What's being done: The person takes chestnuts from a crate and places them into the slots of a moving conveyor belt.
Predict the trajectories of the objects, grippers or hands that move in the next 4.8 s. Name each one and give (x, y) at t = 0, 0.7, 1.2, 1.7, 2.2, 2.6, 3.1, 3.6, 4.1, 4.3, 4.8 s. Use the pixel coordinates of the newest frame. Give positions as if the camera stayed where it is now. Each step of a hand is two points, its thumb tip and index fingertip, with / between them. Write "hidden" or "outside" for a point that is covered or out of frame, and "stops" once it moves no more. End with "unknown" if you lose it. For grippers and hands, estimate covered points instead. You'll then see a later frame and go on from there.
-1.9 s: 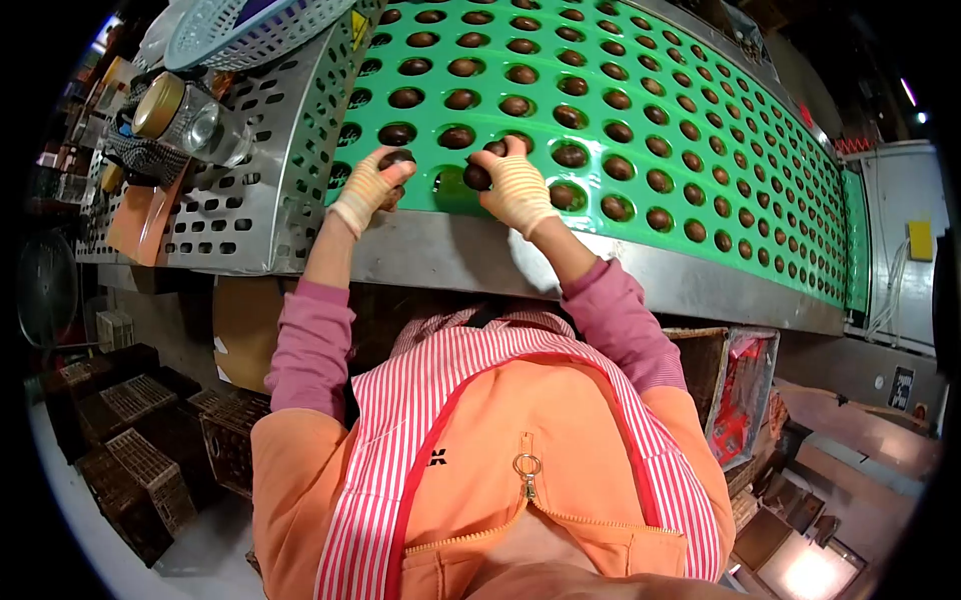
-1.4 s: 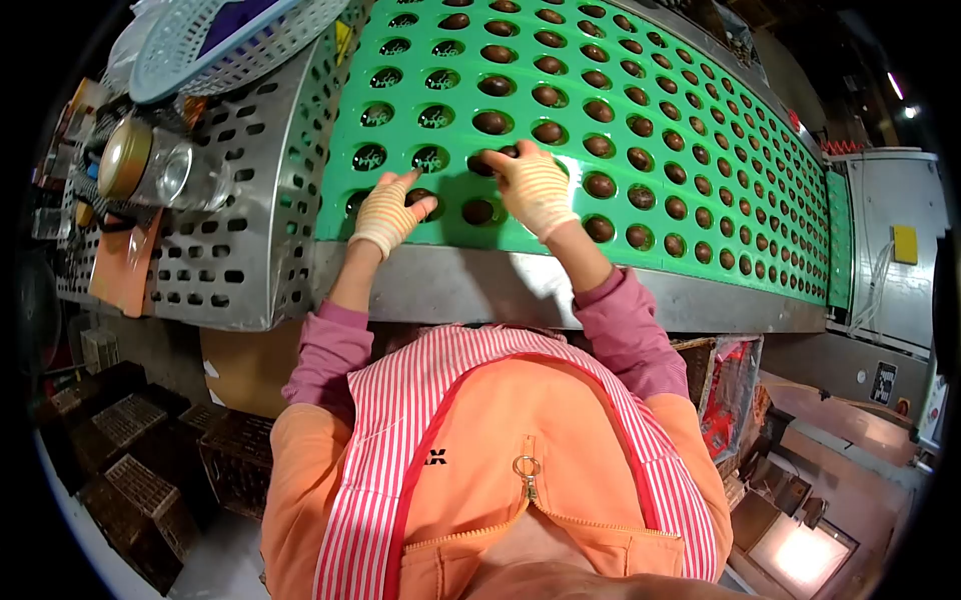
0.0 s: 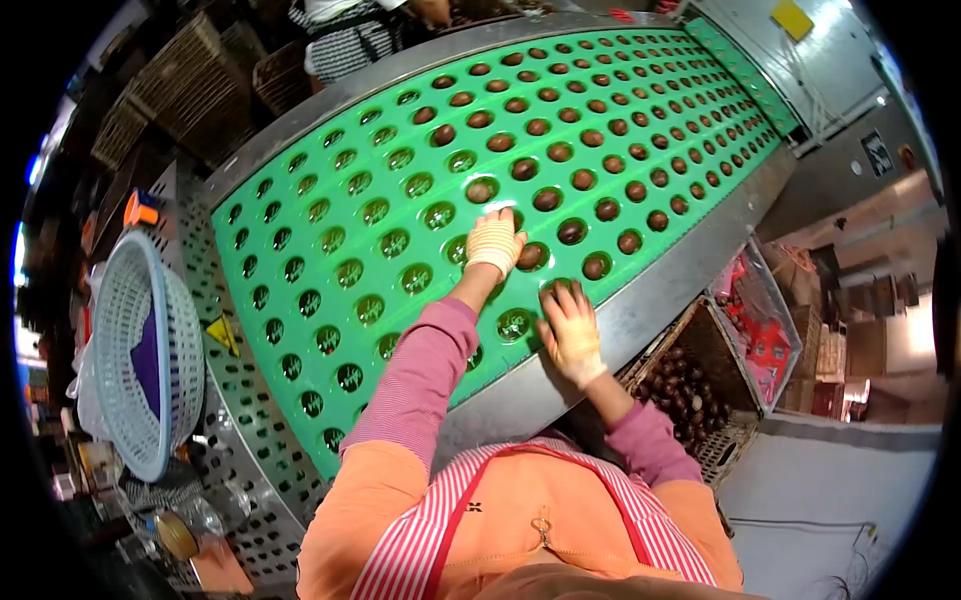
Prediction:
handful of brown chestnuts: hidden hidden hidden hidden (679, 371) (680, 371) (675, 372) (703, 380) (495, 309) (439, 307) (414, 232)
handful of brown chestnuts: hidden hidden hidden hidden hidden hidden hidden hidden hidden (509, 262) (446, 207)
left hand: (521, 236)/(508, 210) (559, 264)/(552, 233) (637, 302)/(636, 268) (669, 361)/(680, 333) (663, 366)/(666, 330) (684, 379)/(678, 349) (687, 355)/(680, 349) (709, 382)/(702, 360) (484, 303)/(473, 292) (438, 293)/(432, 282) (423, 229)/(402, 220)
right hand: (541, 323)/(545, 293) (564, 365)/(574, 344) (712, 402)/(722, 400) (705, 392)/(714, 390) (704, 378)/(698, 385) (705, 366)/(684, 370) (694, 358)/(676, 358) (725, 365)/(700, 356) (502, 284)/(489, 287) (498, 242)/(496, 242) (446, 221)/(436, 194)

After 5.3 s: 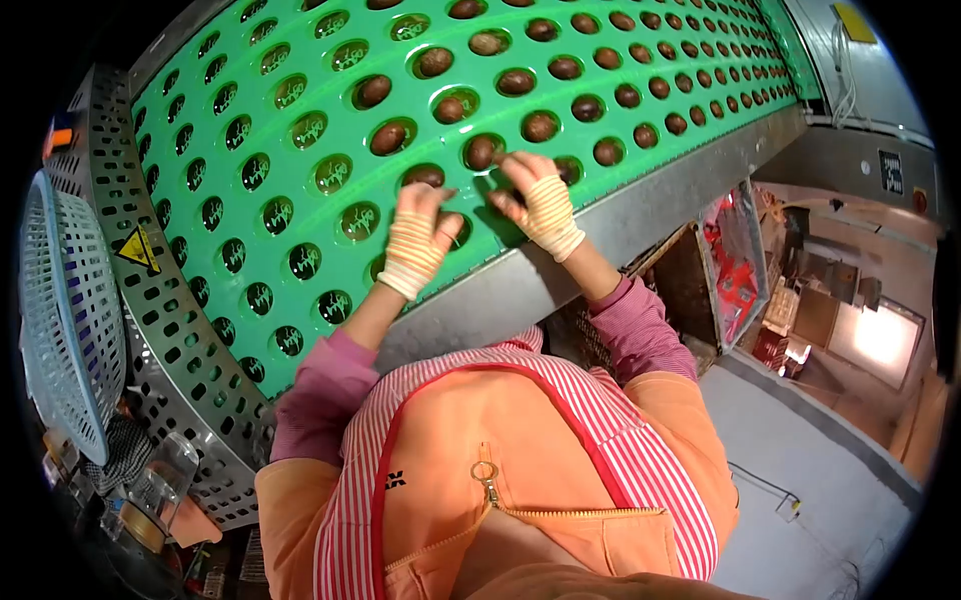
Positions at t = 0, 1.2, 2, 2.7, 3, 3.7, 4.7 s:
handful of brown chestnuts: hidden hidden (641, 300) (678, 328) (701, 279) (272, 278) (233, 243)
left hand: (457, 217)/(450, 192) (669, 251)/(671, 232) (648, 312)/(642, 277) (691, 344)/(688, 307) (718, 306)/(716, 248) (258, 288)/(248, 274) (246, 253)/(224, 232)
right hand: (496, 197)/(500, 157) (645, 302)/(640, 304) (663, 296)/(633, 289) (691, 314)/(671, 297) (722, 262)/(691, 245) (266, 258)/(264, 246) (352, 248)/(322, 234)

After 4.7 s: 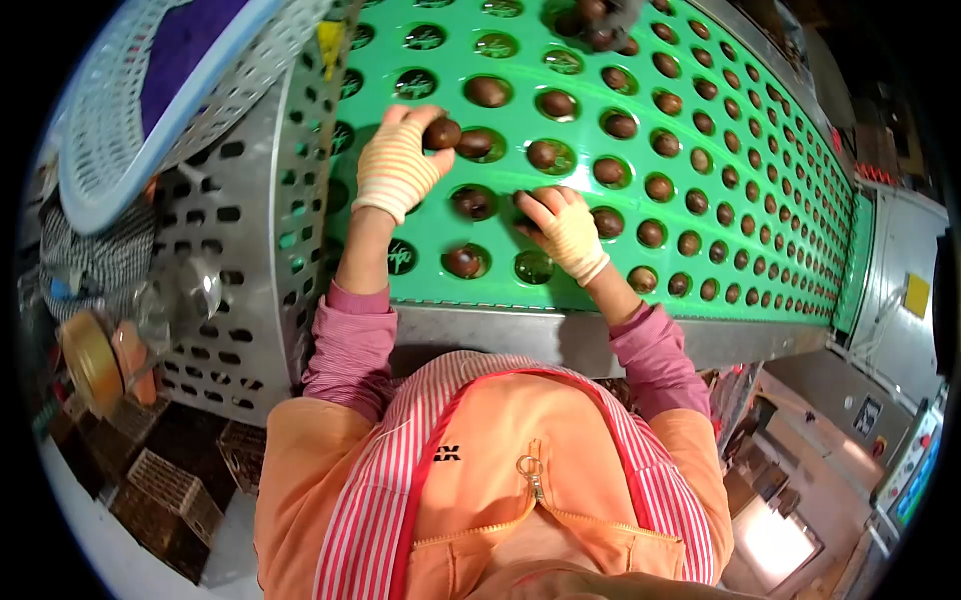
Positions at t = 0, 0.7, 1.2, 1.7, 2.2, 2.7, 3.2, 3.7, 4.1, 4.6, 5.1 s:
handful of brown chestnuts: hidden hidden hidden hidden hidden hidden (639, 368) (643, 395) (667, 358) hidden hidden
handful of brown chestnuts: hidden hidden hidden hidden hidden hidden (645, 402) (628, 403) (628, 407) (678, 427) (570, 239)
left hand: (446, 154)/(437, 115) (542, 298)/(535, 281) (469, 246)/(457, 222) (478, 213)/(471, 180) (648, 399)/(675, 371) (646, 408)/(647, 401) (621, 385)/(629, 377) (629, 411)/(631, 399) (664, 379)/(672, 350) (447, 152)/(423, 112) (471, 273)/(462, 239)
right hand: (526, 228)/(520, 199) (609, 307)/(621, 295) (599, 322)/(613, 312) (607, 324)/(623, 318) (656, 385)/(664, 353) (656, 431)/(657, 426) (630, 407)/(646, 391) (624, 404)/(631, 395) (624, 404)/(634, 402) (676, 423)/(684, 412) (541, 261)/(566, 207)

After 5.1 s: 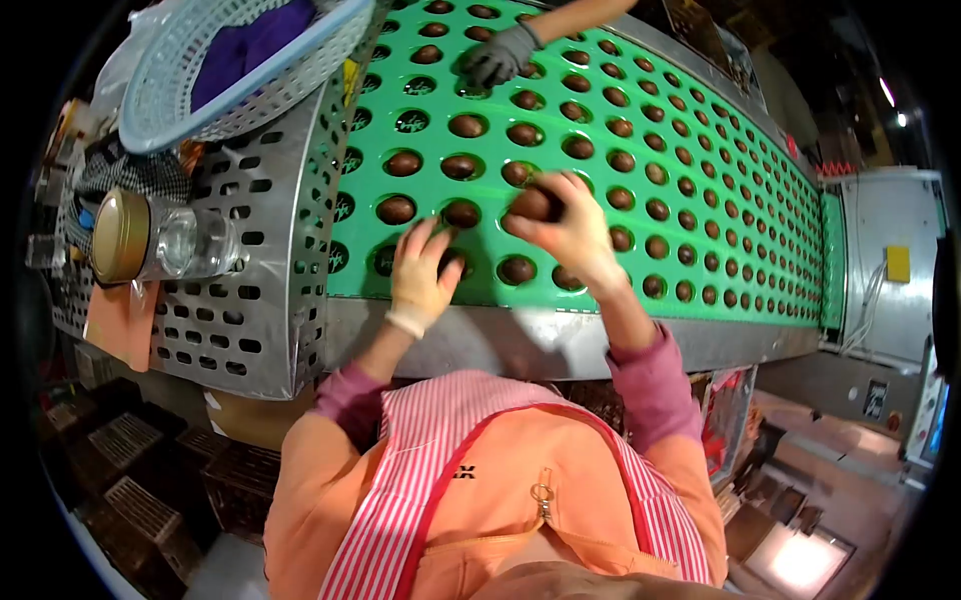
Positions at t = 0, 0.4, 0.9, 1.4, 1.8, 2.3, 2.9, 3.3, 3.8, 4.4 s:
handful of brown chestnuts: (536, 206) (427, 106) (380, 258) hidden hidden hidden hidden hidden hidden hidden
left hand: (458, 260)/(450, 229) (396, 316)/(388, 291) (387, 309)/(377, 291) (486, 245)/(495, 223) (521, 180)/(525, 166) (610, 293)/(615, 261) (618, 368)/(633, 344) (624, 369)/(636, 343) (644, 411)/(653, 408) (631, 405)/(643, 402)
right hand: (514, 224)/(530, 182) (428, 122)/(412, 99) (387, 273)/(363, 256) (518, 319)/(519, 299) (655, 459)/(659, 455) (635, 473)/(639, 479) (633, 418)/(642, 425) (647, 467)/(650, 471) (649, 470)/(646, 470) (616, 465)/(631, 454)

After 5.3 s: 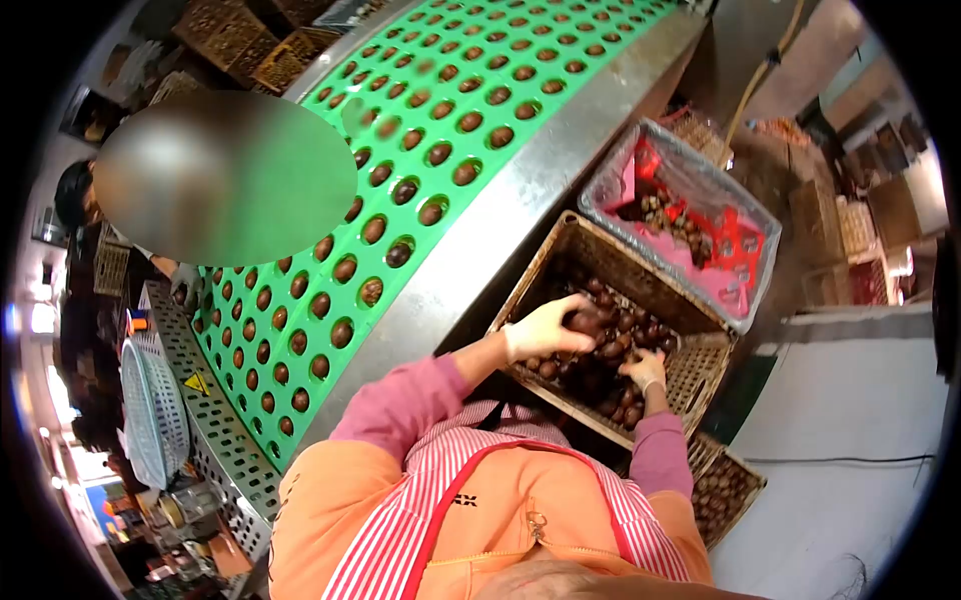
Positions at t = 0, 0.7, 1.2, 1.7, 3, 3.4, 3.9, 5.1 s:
handful of brown chestnuts: (583, 322) (391, 379) (313, 331) (337, 291) hidden hidden hidden hidden
handful of brown chestnuts: (640, 360) (638, 364) (451, 276) (342, 259) hidden hidden hidden hidden
left hand: (589, 348)/(594, 319) (398, 384)/(398, 360) (328, 335)/(315, 318) (348, 304)/(345, 285) (295, 306)/(294, 291) (375, 253)/(377, 241) (435, 265)/(431, 243) (566, 358)/(577, 332)
right hand: (622, 370)/(638, 350) (630, 355)/(627, 351) (448, 263)/(440, 244) (325, 268)/(335, 254) (408, 274)/(405, 264) (612, 349)/(622, 340) (594, 367)/(613, 345) (592, 371)/(606, 354)

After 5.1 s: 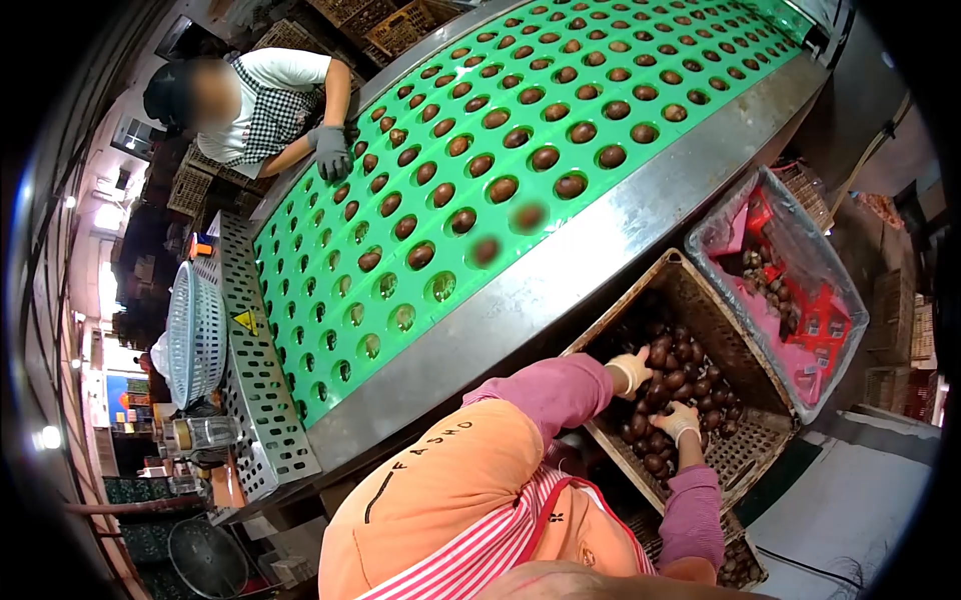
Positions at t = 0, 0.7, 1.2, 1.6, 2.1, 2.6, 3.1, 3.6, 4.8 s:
handful of brown chestnuts: (644, 369) (654, 387) (400, 359) (336, 332) (327, 288) hidden hidden hidden hidden
handful of brown chestnuts: (671, 412) (678, 404) (440, 342) (387, 284) (349, 233) (434, 216) (430, 301) hidden hidden
left hand: (630, 401)/(648, 376) (647, 426)/(667, 387) (403, 381)/(409, 344) (336, 326)/(344, 321) (336, 284)/(330, 276) (341, 282)/(337, 270) (350, 297)/(344, 282) (357, 317)/(353, 309) (631, 404)/(650, 387)
right hand: (651, 420)/(669, 406) (663, 409)/(670, 392) (422, 352)/(436, 320) (395, 292)/(383, 278) (356, 240)/(341, 233) (415, 191)/(434, 188) (438, 305)/(419, 301) (612, 333)/(616, 318) (666, 384)/(683, 368)

